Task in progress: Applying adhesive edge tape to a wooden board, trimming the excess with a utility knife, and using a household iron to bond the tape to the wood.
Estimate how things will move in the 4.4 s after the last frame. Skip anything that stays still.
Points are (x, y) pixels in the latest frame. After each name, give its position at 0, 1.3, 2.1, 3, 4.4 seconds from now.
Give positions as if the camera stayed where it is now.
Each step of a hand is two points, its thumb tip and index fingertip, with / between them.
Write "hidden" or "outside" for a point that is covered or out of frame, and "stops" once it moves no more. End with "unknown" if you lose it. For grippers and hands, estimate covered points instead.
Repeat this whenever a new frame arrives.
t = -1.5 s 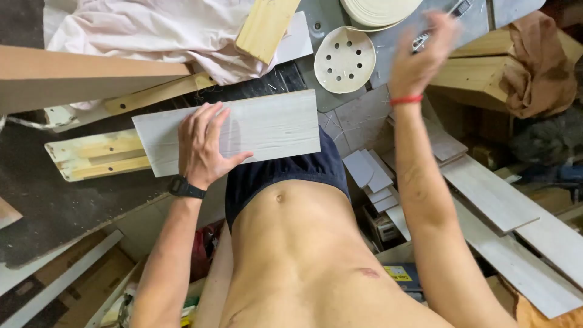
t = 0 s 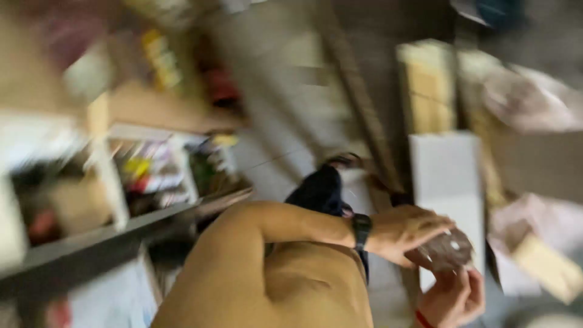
grey wood-grain board: (446, 196) (446, 196) (446, 196) (446, 196) (437, 185)
round sanding disc with holes: (441, 251) (237, 158) (254, 178) (367, 246) (434, 260)
left hand: (419, 268)/(452, 226) (127, 134)/(86, 121) (119, 116)/(99, 99) (370, 253)/(365, 248) (440, 239)/(482, 210)
right hand: (460, 270)/(464, 269) (214, 156)/(226, 137) (234, 172)/(253, 143) (377, 240)/(382, 238) (459, 255)/(457, 257)

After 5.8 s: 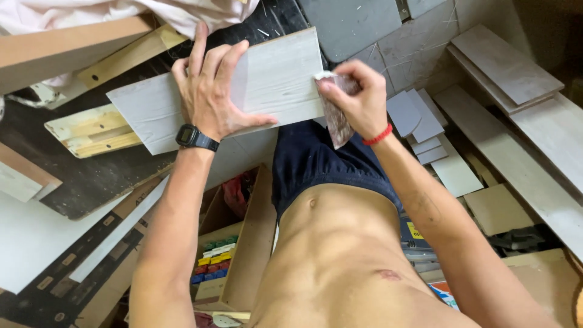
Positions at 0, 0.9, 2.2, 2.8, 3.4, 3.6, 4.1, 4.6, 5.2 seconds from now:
round sanding disc with holes: (336, 108) (359, 111) (372, 67) (366, 102) (335, 97) (334, 95) (331, 90) (317, 73) (322, 103)
left hand: (279, 126)/(245, 44) (265, 92)/(236, 56) (268, 76)/(239, 54) (267, 79)/(237, 57) (266, 79)/(235, 55) (267, 79)/(236, 53) (266, 75)/(233, 53) (264, 73)/(234, 49) (269, 70)/(236, 51)
right hand: (319, 84)/(330, 78) (354, 106)/(352, 103) (371, 54)/(371, 47) (394, 96)/(378, 58) (317, 79)/(329, 70) (320, 74)/(330, 67) (322, 64)/(330, 59) (309, 35)/(327, 46) (321, 74)/(334, 82)

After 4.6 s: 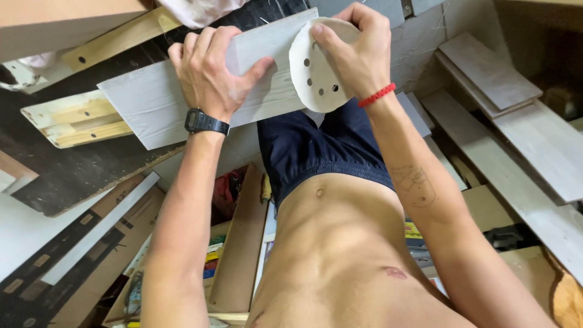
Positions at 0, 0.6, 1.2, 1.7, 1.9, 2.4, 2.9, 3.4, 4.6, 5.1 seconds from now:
grey wood-grain board: (220, 80) (223, 76) (225, 67) (238, 45) (236, 54) (236, 44) (239, 48) (239, 49) (237, 59) (231, 71)
round sanding disc with holes: (322, 66) (325, 98) (323, 99) (339, 105) (322, 100) (310, 92) (317, 80) (318, 95) (311, 65) outside
left hand: (270, 62)/(237, 37) (275, 59)/(239, 39) (263, 53)/(230, 18) (304, 67)/outside (305, 76)/(284, 6) (310, 56)/(277, 14) (308, 60)/(277, 16) (307, 69)/(279, 17) (281, 42)/(285, 21) (304, 86)/(282, 28)
right hand: (316, 26)/(333, 38) (326, 66)/(339, 75) (321, 66)/(335, 68) (342, 76)/(347, 71) (323, 63)/(333, 56) (315, 46)/(325, 50) (315, 28)/(328, 36) (316, 55)/(329, 56) (310, 16)/(328, 28) outside

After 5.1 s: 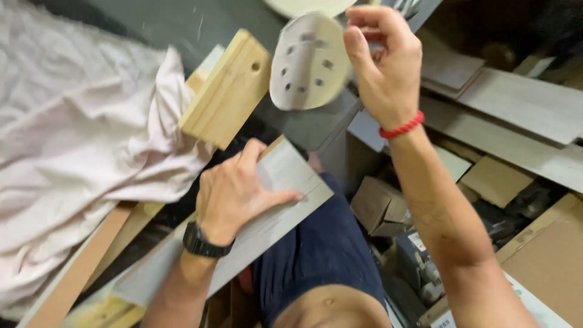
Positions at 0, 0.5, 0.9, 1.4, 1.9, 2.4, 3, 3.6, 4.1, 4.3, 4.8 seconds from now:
grey wood-grain board: (232, 223) (224, 224) (227, 221) (234, 208) (236, 205) (236, 203) stops
round sanding disc with holes: (310, 61) (298, 95) stops
silver utility knife: hidden (430, 11) (395, 162) (362, 167) (360, 163) (361, 163) (362, 159) (360, 154) (351, 149) (355, 151) (352, 145)
left hand: (304, 200)/(259, 160) (304, 202)/(251, 162) (306, 208)/(254, 161) (313, 189)/(260, 146) (303, 184)/(261, 153) (309, 188)/(259, 152) (313, 197)/(260, 152) (313, 201)/(258, 136) (316, 203)/(256, 131) stops
right hand: (349, 27)/(348, 18) outside (405, 178)/(390, 146) (335, 190)/(334, 167) (329, 181)/(333, 162) (330, 183)/(334, 164) (330, 177)/(335, 161) (329, 174)/(333, 156) (318, 165)/(327, 150) (322, 169)/(329, 153) (318, 159)/(328, 148)

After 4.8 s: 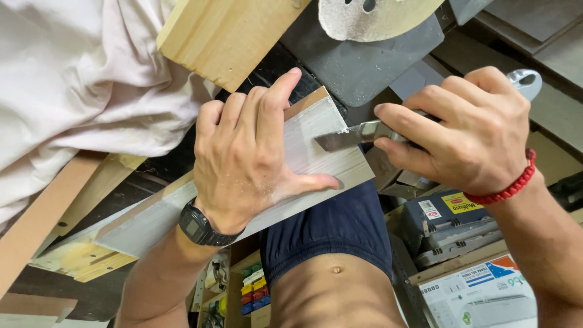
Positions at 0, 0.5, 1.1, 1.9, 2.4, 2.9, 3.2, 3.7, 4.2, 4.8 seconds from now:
silver utility knife: (430, 117) (434, 124) (427, 104) (429, 97) (428, 84) (426, 86) (428, 86) (430, 97) (423, 76) (434, 125)
left hand: (357, 195)/(290, 74) (358, 194)/(291, 72) (358, 196)/(292, 71) (346, 195)/(293, 63) (340, 196)/(284, 59) (339, 198)/(287, 57) (338, 196)/(288, 58) (337, 197)/(286, 57) (336, 195)/(296, 60) (320, 143)/(304, 148)
right hand: (373, 129)/(388, 113) (374, 136)/(391, 121) (368, 120)/(385, 103) (370, 112)/(387, 98) (363, 103)/(384, 81) (359, 105)/(381, 85) (359, 103)/(385, 86) (364, 118)/(389, 96) (355, 92)/(383, 74) (341, 141)/(353, 119)

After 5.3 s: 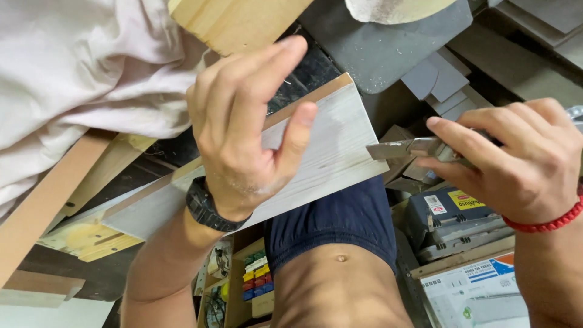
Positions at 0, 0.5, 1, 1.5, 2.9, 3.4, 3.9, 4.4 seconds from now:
grey wood-grain board: (255, 160) (266, 154) stops
silver utility knife: (478, 138) (468, 130) (453, 115) (455, 114) (450, 108) (449, 105) (451, 100) (447, 95)
left hand: (306, 104)/(297, 51) (377, 154)/(319, 63) (376, 172)/(320, 42) (373, 172)/(320, 43) (376, 170)/(317, 43) (361, 185)/(312, 36) (365, 184)/(313, 38) (366, 180)/(318, 42)
right hand: (410, 162)/(435, 123) (414, 152)/(421, 118) (389, 137)/(401, 106) (390, 137)/(401, 105) (389, 129)/(402, 102) (386, 129)/(402, 98) (388, 125)/(404, 95) (386, 121)/(401, 91)

